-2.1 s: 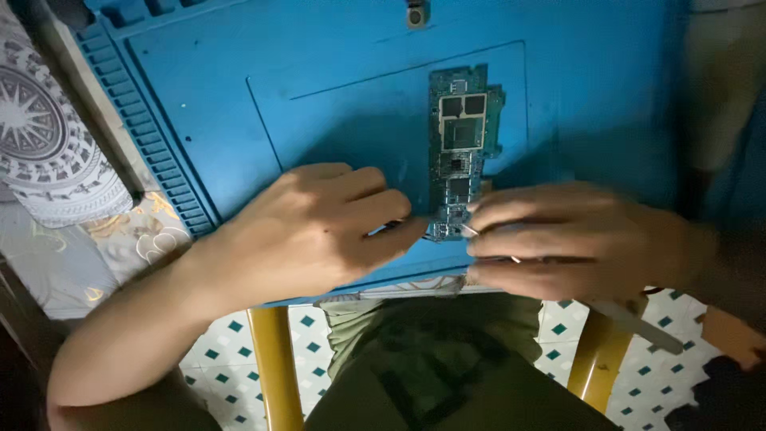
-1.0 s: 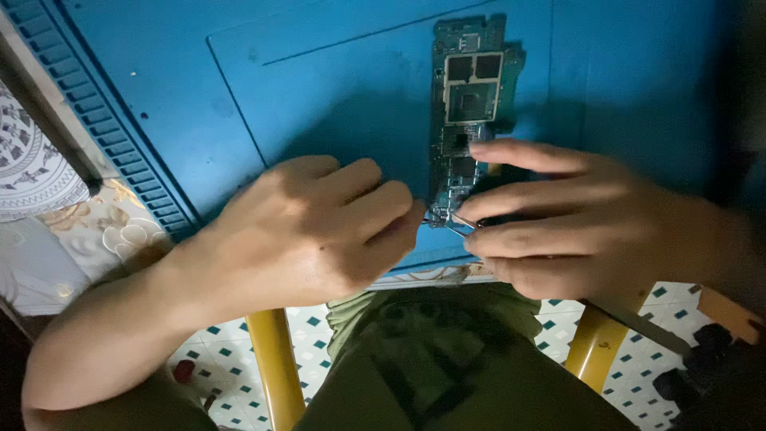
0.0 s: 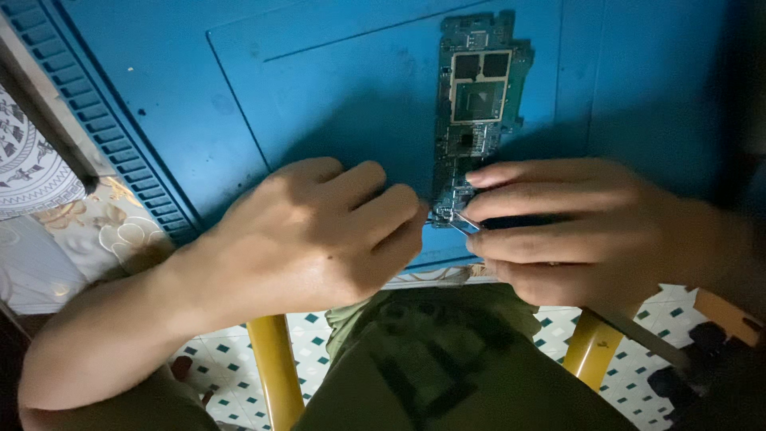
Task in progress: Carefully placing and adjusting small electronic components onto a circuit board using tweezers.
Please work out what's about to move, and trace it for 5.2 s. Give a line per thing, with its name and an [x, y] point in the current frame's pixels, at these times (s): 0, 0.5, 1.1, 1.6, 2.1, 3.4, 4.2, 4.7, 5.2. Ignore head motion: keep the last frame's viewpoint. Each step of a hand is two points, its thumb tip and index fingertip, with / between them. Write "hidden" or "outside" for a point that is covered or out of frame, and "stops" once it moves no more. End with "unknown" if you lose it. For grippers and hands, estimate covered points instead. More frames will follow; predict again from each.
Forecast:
metal tweezers: [570, 295] [563, 299] [556, 307] [540, 326] [556, 321] [551, 307] stops
left hand: [411, 202]/[385, 226] [415, 205]/[380, 233] [412, 209]/[384, 231] [415, 222]/[398, 226] [410, 216]/[400, 225] [415, 218]/[378, 239] [419, 221]/[385, 232] [417, 219]/[387, 231] [410, 212]/[388, 216]
right hand: [481, 278]/[510, 269] [467, 275]/[507, 272] [469, 287]/[514, 278] [457, 295]/[495, 289] [465, 302]/[489, 291] [477, 294]/[487, 282] [477, 297]/[485, 282] [475, 296]/[485, 283] [483, 293]/[477, 273]

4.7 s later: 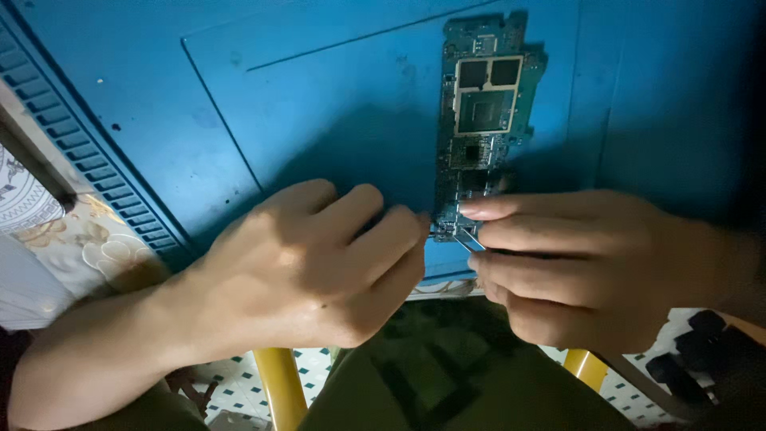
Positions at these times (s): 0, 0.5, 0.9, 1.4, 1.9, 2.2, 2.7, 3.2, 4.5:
metal tweezers: [572, 328] [573, 323] [570, 323] [570, 324] [570, 324] [571, 325] [622, 317] [597, 322] [598, 322]
left hand: [427, 235]/[394, 247] [419, 227]/[395, 232] [415, 227]/[388, 240] [415, 229]/[389, 240] [416, 230]/[388, 243] [420, 231]/[387, 244] [448, 224]/[418, 231] [457, 241]/[434, 230] [461, 239]/[421, 246]
right hand: [489, 314]/[500, 301] [498, 311]/[491, 290] [494, 310]/[490, 293] [495, 311]/[491, 291] [493, 314]/[493, 293] [500, 321]/[499, 295] [539, 316]/[511, 281] [526, 322]/[519, 297] [514, 321]/[524, 296]

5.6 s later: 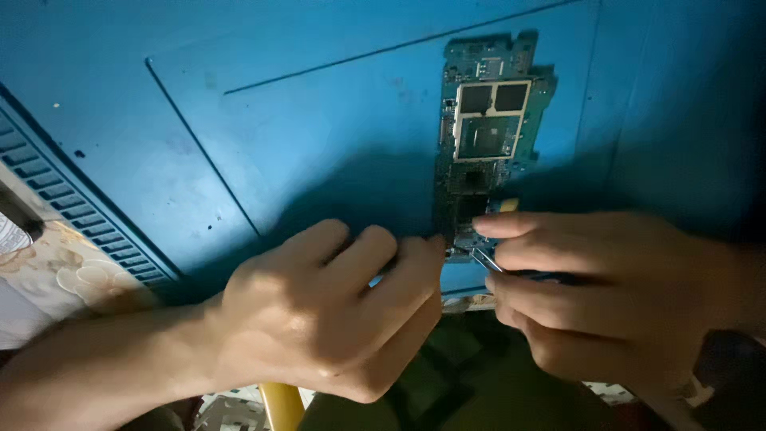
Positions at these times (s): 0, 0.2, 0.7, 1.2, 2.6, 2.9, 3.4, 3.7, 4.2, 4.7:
green circuit board: [485, 154] [485, 154] [485, 154] [485, 154] [485, 154] [485, 154] [485, 154] [485, 154] [472, 158] [468, 216]
metal tweezers: [592, 352] [592, 352] [590, 353] [591, 352] [590, 353] [595, 349] [595, 353] [594, 352] [691, 236] [607, 331]
left hand: [455, 278]/[413, 280] [454, 281]/[408, 286] [452, 279]/[409, 284] [456, 277]/[419, 271] [451, 277]/[414, 276] [451, 281]/[402, 292] [449, 280]/[403, 290] [446, 281]/[400, 291] [447, 260]/[438, 277] [377, 250]/[410, 295]
right hand: [505, 341]/[520, 326] [502, 345]/[521, 330] [506, 343]/[516, 333] [505, 344]/[515, 333] [517, 365]/[524, 339] [518, 356]/[508, 336] [513, 355]/[526, 342] [506, 353]/[531, 338] [633, 270]/[609, 216] [498, 288]/[537, 307]

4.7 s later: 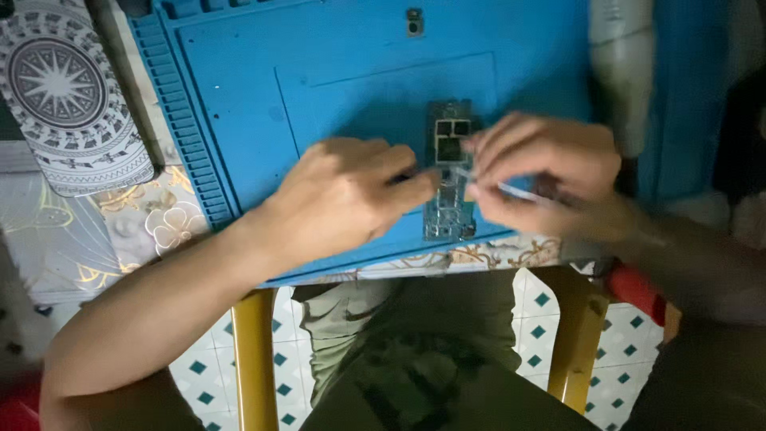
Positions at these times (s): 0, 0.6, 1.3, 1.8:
metal tweezers: [527, 195] [549, 194] [523, 179] [525, 182]
left hand: [398, 162]/[417, 185] [427, 154]/[425, 156] stops
right hand: [468, 188]/[487, 183] [495, 210]/[479, 200] [486, 195]/[472, 195] [482, 194]/[476, 201]

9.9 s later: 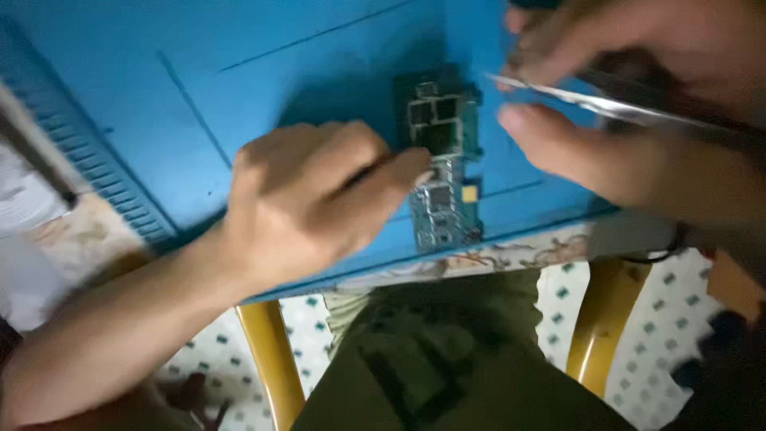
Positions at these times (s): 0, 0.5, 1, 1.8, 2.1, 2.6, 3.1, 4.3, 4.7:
green circuit board: [439, 162] [410, 88] [429, 162] [467, 211] stops
metal tweezers: [622, 110] [482, 33] [551, 135] [654, 330] [670, 328] [666, 324] [665, 324] [735, 401] [692, 386]
left hand: [418, 154]/[411, 159] [401, 60]/[396, 46] [422, 122]/[402, 124] [454, 229]/[438, 233] [471, 240]/[448, 231] [471, 233]/[456, 228] [469, 237]/[455, 230] [469, 261]/[452, 256] [459, 256]/[426, 271]
right hand: [513, 118]/[534, 79] outside [451, 83]/[460, 81] [569, 335]/[531, 322] [557, 341]/[542, 323] [565, 315]/[537, 323] [559, 318]/[539, 317] [552, 357]/[586, 352] [545, 374]/[552, 355]

